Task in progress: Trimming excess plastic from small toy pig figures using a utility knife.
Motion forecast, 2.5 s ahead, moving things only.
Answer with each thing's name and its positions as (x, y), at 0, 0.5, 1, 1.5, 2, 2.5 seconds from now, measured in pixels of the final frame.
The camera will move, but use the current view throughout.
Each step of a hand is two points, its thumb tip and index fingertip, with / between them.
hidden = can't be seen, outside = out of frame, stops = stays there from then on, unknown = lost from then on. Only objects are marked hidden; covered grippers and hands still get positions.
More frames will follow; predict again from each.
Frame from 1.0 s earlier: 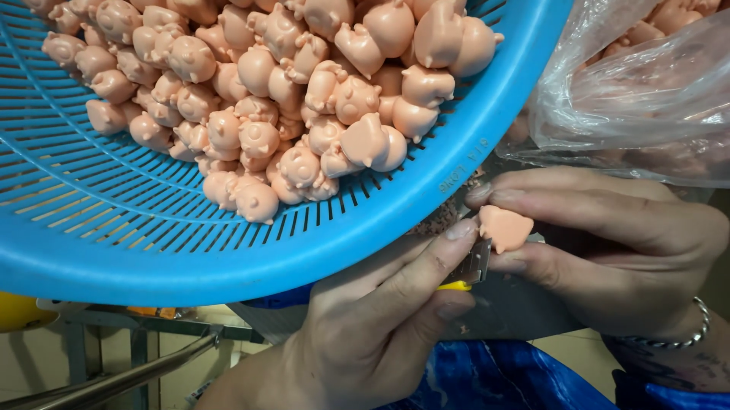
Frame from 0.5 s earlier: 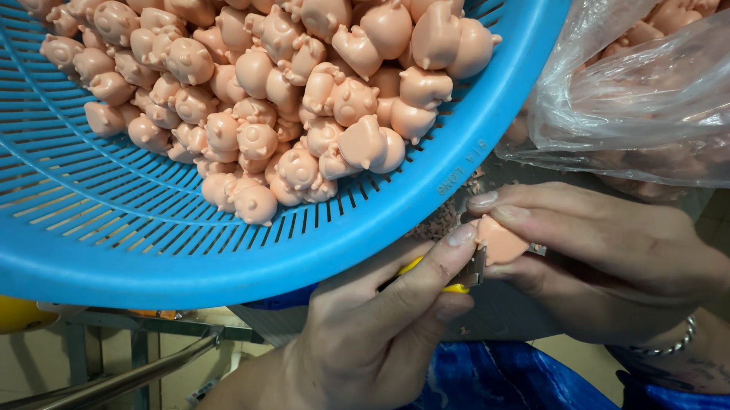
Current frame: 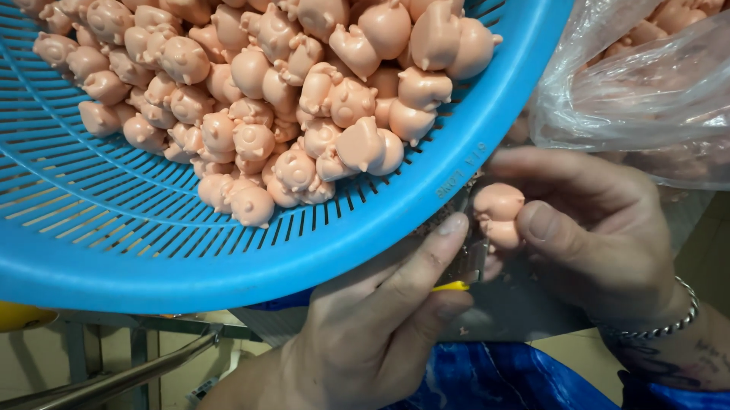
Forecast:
pink toy pig figure: (498, 215) (493, 228) (500, 233) (504, 233) (514, 218) (534, 205)
yellow utility knife: (462, 271) (464, 273) (467, 278) (463, 276) (459, 271) (443, 278)
left hand: (461, 293)/(467, 234) (468, 288)/(483, 243) (466, 295)/(482, 250) (466, 298)/(478, 254) (456, 292)/(465, 239) (457, 304)/(443, 223)
right hand: (530, 228)/(502, 171) (529, 228)/(494, 191) (519, 253)/(510, 199) (511, 250)/(522, 218) (536, 236)/(521, 172) (578, 210)/(539, 151)

